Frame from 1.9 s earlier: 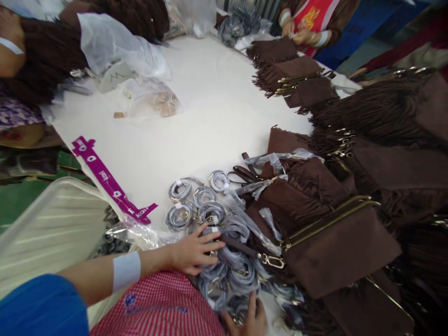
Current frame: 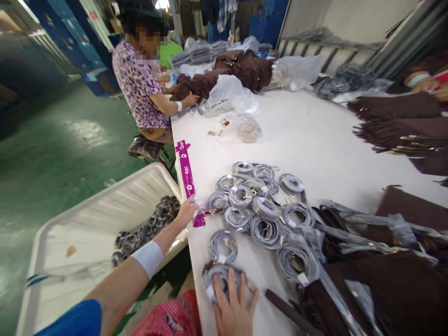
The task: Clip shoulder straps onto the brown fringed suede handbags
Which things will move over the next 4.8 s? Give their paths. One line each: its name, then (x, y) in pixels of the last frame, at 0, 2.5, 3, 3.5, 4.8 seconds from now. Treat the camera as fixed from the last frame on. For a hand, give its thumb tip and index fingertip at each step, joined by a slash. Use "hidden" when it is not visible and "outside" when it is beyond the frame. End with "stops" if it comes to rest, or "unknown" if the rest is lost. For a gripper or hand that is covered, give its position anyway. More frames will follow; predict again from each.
crumpled clear plastic wrapper: (198, 205) (221, 245) (221, 245) (229, 253) (219, 271)

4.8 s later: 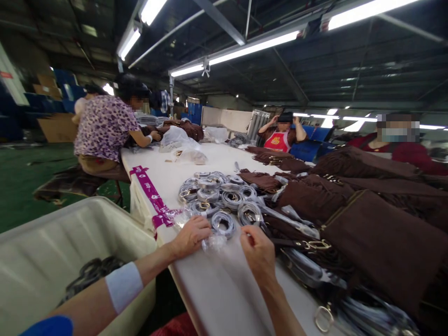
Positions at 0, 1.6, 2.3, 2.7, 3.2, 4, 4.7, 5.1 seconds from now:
brown fringed suede handbag with tag: (382, 245) (382, 245) (395, 242) outside outside outside outside outside
left hand: (209, 236)/(209, 242) outside (357, 217)/(351, 214) (373, 274)/(370, 272) (281, 305)/(278, 311) (263, 319)/(281, 302) (290, 315)/(280, 313) (278, 282)/(266, 285)
right hand: (244, 235)/(243, 235) outside/(347, 325) outside outside outside outside outside unknown

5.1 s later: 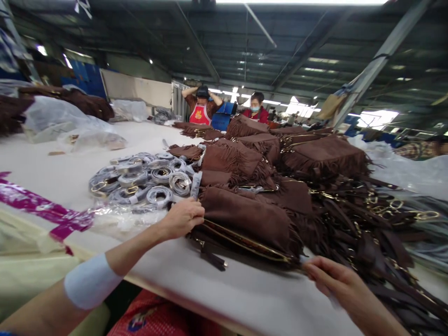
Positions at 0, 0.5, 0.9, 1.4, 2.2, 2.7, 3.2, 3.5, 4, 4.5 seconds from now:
brown fringed suede handbag with tag: (249, 222) (255, 231) (250, 233) (234, 207) (241, 216) (234, 210) (228, 216) (236, 230) (246, 238) (262, 243)
coiled plastic-wrapped shoulder strap with gold clasps: (180, 184) (180, 184) (180, 184) (180, 188) (189, 213) (195, 231) (189, 236) (230, 204) (249, 230) hidden
left hand: (202, 218)/(195, 224) (223, 213)/(223, 216) (221, 222)/(221, 220) (182, 191)/(189, 182) (192, 203)/(195, 196) (209, 195)/(204, 207) (210, 197)/(207, 209) (216, 210)/(220, 215) (249, 214)/(238, 227) (254, 281)/(262, 250)
right hand: (304, 264)/(306, 275) (303, 268)/(298, 267) (222, 222)/(224, 230) (215, 221)/(217, 227) (217, 190)/(214, 196) (219, 186)/(217, 193) (219, 196)/(217, 191) (221, 208)/(227, 190) (251, 228)/(258, 207) unknown

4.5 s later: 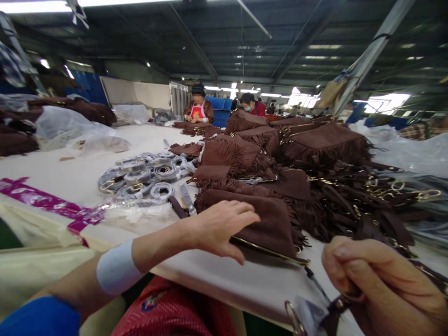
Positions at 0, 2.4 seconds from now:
brown fringed suede handbag with tag: (255, 222) (240, 221)
left hand: (249, 255)/(256, 229) (186, 221)/(188, 228)

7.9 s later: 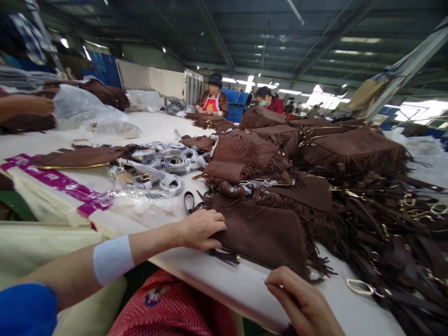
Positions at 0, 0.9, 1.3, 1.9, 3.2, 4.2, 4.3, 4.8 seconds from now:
brown fringed suede handbag: (259, 235) (260, 234) (262, 242) (278, 248) stops
coiled plastic-wrapped shoulder strap with gold clasps: hidden (201, 301) hidden hidden (245, 307) (247, 298) stops
left hand: (218, 241)/(221, 233) (209, 236)/(213, 237) (208, 233)/(209, 232) (231, 214)/(233, 221) (228, 225)/(240, 222) (235, 224)/(241, 221) (235, 225)/(242, 221) (238, 224)/(236, 228)
right hand: (272, 284)/(272, 295) (206, 247)/(209, 258) unknown

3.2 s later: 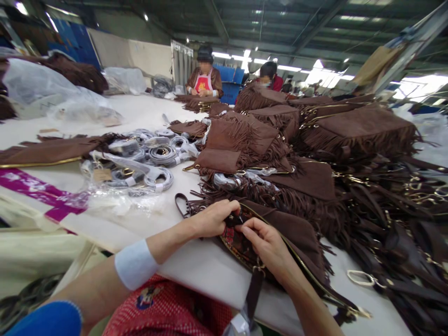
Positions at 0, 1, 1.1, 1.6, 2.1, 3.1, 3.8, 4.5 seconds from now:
brown fringed suede handbag: (280, 247) (281, 246) (281, 244) (281, 246) (285, 268) (282, 254) (283, 258) (282, 258)
coiled plastic-wrapped shoulder strap with gold clasps: (242, 322) (244, 309) (242, 309) (242, 308) (228, 318) (234, 288) (225, 308) (225, 312)
left hand: (222, 223)/(235, 219) (230, 222)/(237, 218) (230, 223)/(237, 219) (233, 223)/(231, 227) (249, 219)/(248, 228) (258, 223)/(250, 229) (249, 228)/(244, 221) (245, 236)/(250, 246)
right hand: (241, 226)/(243, 236) (238, 233)/(238, 243) (236, 232)/(236, 241) (233, 225)/(234, 237) (275, 188)/(262, 192) (251, 213)/(248, 212) (255, 227)/(254, 228) (251, 238)/(253, 240)

